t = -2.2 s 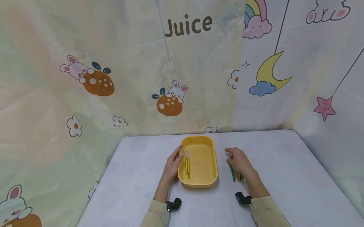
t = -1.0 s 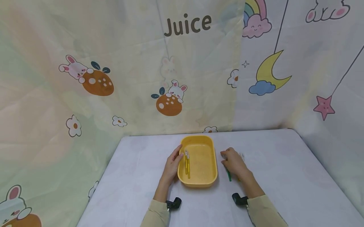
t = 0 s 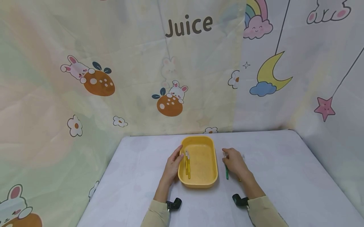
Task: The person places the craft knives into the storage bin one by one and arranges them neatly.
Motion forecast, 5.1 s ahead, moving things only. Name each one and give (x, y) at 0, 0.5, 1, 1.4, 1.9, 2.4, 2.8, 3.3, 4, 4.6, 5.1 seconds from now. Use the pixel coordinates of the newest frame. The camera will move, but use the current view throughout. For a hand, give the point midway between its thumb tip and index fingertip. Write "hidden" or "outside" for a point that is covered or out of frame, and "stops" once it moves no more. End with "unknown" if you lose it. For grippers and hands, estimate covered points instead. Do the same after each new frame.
green craft knife: (226, 168) (225, 165) (224, 157) (223, 156) (219, 154) (214, 154) (211, 155) (207, 157) (201, 157) (196, 157) (194, 158)
right hand: (225, 155) (224, 152) (224, 147) (222, 146) (219, 143) (214, 144) (210, 145) (206, 147) (200, 148) (195, 148) (193, 150)

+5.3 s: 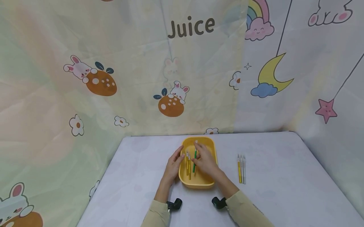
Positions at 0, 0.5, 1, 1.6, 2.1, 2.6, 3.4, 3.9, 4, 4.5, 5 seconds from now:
green craft knife: (195, 160) (195, 163) (195, 165) (195, 167) stops
right hand: (194, 151) (194, 153) (193, 156) (192, 160) (192, 162) (192, 163) (195, 152) (200, 149) (201, 149) (210, 147) (220, 144)

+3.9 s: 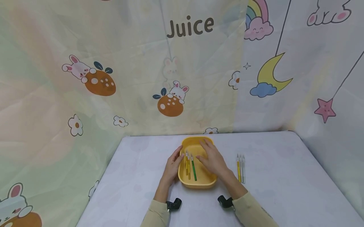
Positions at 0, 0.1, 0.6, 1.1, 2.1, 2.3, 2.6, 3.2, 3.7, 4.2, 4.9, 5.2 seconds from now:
right hand: (199, 149) (200, 149) (210, 147) (219, 144) (228, 145) (229, 145) (231, 146) (236, 150) (234, 153) (234, 155) (228, 159) (227, 160)

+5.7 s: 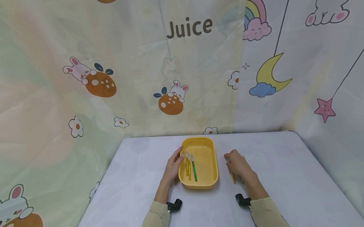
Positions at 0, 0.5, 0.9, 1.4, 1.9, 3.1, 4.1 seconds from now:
gold craft knife: (231, 171) (231, 169) (230, 168) (230, 166) (226, 157) (219, 155) (204, 154)
right hand: (227, 161) (228, 158) (228, 158) (228, 154) (226, 147) (218, 145) (203, 145)

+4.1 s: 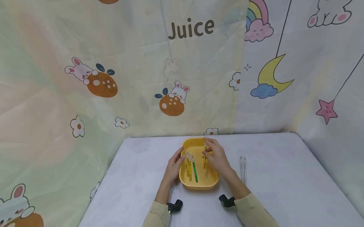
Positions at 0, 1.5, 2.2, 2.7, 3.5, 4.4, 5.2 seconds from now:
gold craft knife: (205, 155) (197, 161) (198, 165) (198, 167) (195, 169) stops
right hand: (204, 146) (195, 152) (195, 155) (195, 160) (194, 163) (193, 155) (196, 148)

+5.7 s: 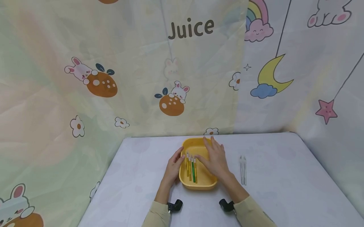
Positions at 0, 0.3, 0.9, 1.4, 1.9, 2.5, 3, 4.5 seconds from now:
right hand: (201, 147) (204, 147) (211, 147) (220, 145) (226, 144) (230, 144) (233, 146) (237, 158)

